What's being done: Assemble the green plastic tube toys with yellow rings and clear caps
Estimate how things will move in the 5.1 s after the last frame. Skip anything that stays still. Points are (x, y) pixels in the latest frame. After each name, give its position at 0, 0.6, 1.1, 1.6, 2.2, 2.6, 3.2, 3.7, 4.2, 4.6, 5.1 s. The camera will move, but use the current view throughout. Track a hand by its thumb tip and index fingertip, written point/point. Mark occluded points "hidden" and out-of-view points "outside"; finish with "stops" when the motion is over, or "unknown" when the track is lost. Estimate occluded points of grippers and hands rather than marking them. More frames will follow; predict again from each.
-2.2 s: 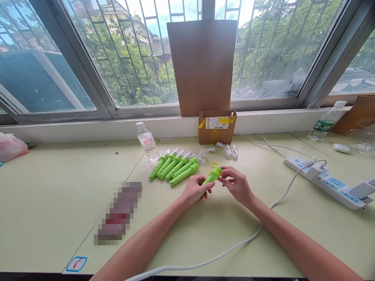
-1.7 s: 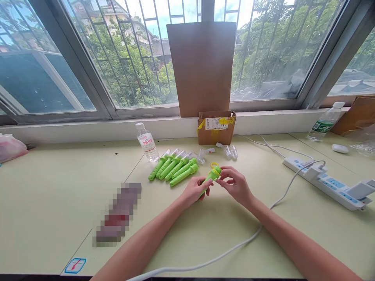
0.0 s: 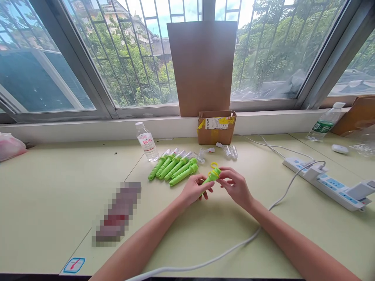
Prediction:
green plastic tube handle: (209, 180) (209, 182) (206, 185) (206, 183) (206, 184) stops
left hand: (216, 182)/(213, 186) (213, 178)/(213, 187) (215, 179)/(212, 188) (215, 181)/(209, 184) (217, 188)/(208, 184) (215, 183)/(214, 186) (216, 180)/(213, 187) (213, 177)/(213, 187) (209, 174)/(211, 186) stops

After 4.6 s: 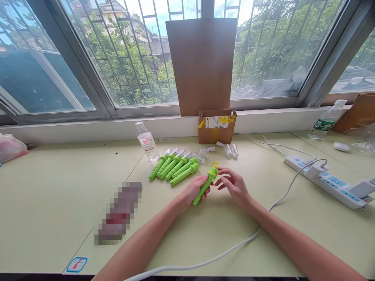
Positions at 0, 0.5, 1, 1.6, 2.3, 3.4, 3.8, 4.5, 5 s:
left hand: (209, 173)/(212, 185) (209, 173)/(212, 185) (208, 173)/(211, 183) (207, 171)/(211, 181) (207, 171)/(211, 181) (206, 171)/(210, 180) (206, 171)/(210, 180) (204, 169)/(207, 177) (204, 168)/(207, 177)
right hand: (222, 178)/(219, 177) (223, 174)/(220, 175) (218, 177)/(217, 179) (217, 178)/(216, 180) (216, 180)/(216, 183) (215, 184)/(218, 185) (215, 181)/(220, 188) (214, 178)/(213, 175) (208, 174)/(208, 163)

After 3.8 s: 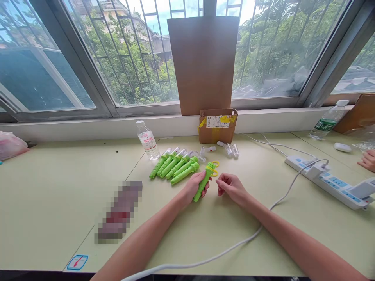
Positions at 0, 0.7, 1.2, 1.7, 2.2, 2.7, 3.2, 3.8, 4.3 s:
green plastic tube handle: (204, 183) (202, 180) (202, 180) (202, 180) (202, 180) (207, 178) (207, 177) (203, 172) (200, 171)
small white light insert: (203, 151) (203, 151) (203, 151) (203, 151) (205, 144) (213, 157) (214, 160) (208, 153) (205, 153)
left hand: (207, 170)/(211, 179) (204, 168)/(208, 176) (204, 168)/(207, 176) (203, 167)/(207, 176) (203, 168)/(207, 176) (210, 172)/(210, 180) (210, 175)/(210, 182) (205, 173)/(204, 177) (203, 173)/(202, 172)
right hand: (216, 181)/(220, 187) (215, 178)/(213, 174) (208, 173)/(209, 162) (207, 158)/(202, 150) (206, 150)/(203, 143) (215, 154)/(215, 148) (212, 159)/(213, 154) (217, 144)/(211, 141) (202, 162)/(200, 153)

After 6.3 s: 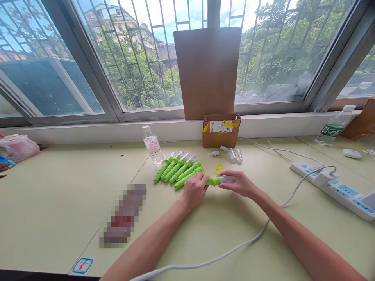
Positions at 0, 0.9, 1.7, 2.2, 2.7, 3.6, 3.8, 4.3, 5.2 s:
left hand: (207, 182)/(208, 180) (210, 183)/(210, 179) (202, 171)/(199, 172) (200, 167)/(196, 174) (203, 175)/(201, 170) (204, 173)/(201, 172) (201, 168)/(199, 175) (203, 171)/(200, 175) (207, 181)/(205, 181)
right hand: (220, 186)/(219, 178) (218, 189)/(219, 187) (220, 185)/(218, 176) (220, 184)/(217, 177) (219, 186)/(218, 177) (218, 187)/(219, 181) (219, 185)/(218, 179) (218, 186)/(218, 180) (219, 187)/(219, 183)

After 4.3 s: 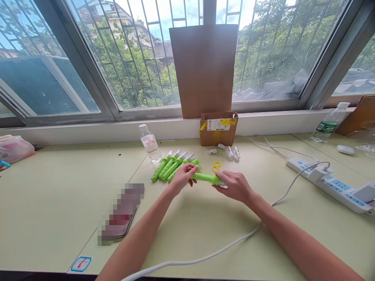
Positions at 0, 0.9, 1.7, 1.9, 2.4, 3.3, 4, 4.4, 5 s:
green plastic tube handle: (205, 178) (205, 179) (206, 183) stops
left hand: (201, 169)/(198, 172) (204, 179)/(202, 178) (204, 187)/(202, 186) (205, 192)/(201, 189) (200, 184)/(198, 186) (202, 191)/(200, 193) (203, 191)/(200, 194) (201, 186)/(201, 186) (204, 186)/(201, 187)
right hand: (216, 183)/(216, 177) (216, 185)/(217, 181) (218, 186)/(216, 182) (219, 183)/(215, 181) (221, 184)/(218, 182) (226, 186)/(221, 185) (221, 177)/(217, 179) (227, 187)/(222, 186) (225, 179)/(219, 180)

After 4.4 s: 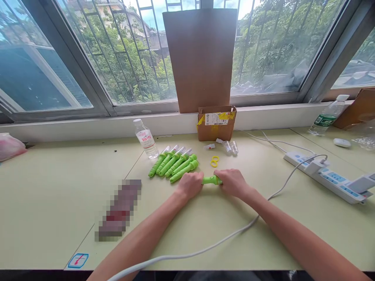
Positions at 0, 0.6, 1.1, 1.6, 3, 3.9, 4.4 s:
left hand: (199, 182)/(199, 181) (201, 182)/(199, 182) (199, 190)/(194, 192) (197, 179)/(197, 179) (200, 188)/(195, 190) (197, 181)/(197, 181) (205, 178)/(199, 178)
right hand: (225, 182)/(220, 181) (223, 174)/(217, 175) (218, 176)/(213, 178) (223, 182)/(219, 180) (217, 171)/(214, 173) (224, 179)/(219, 179) (223, 178)/(218, 176)

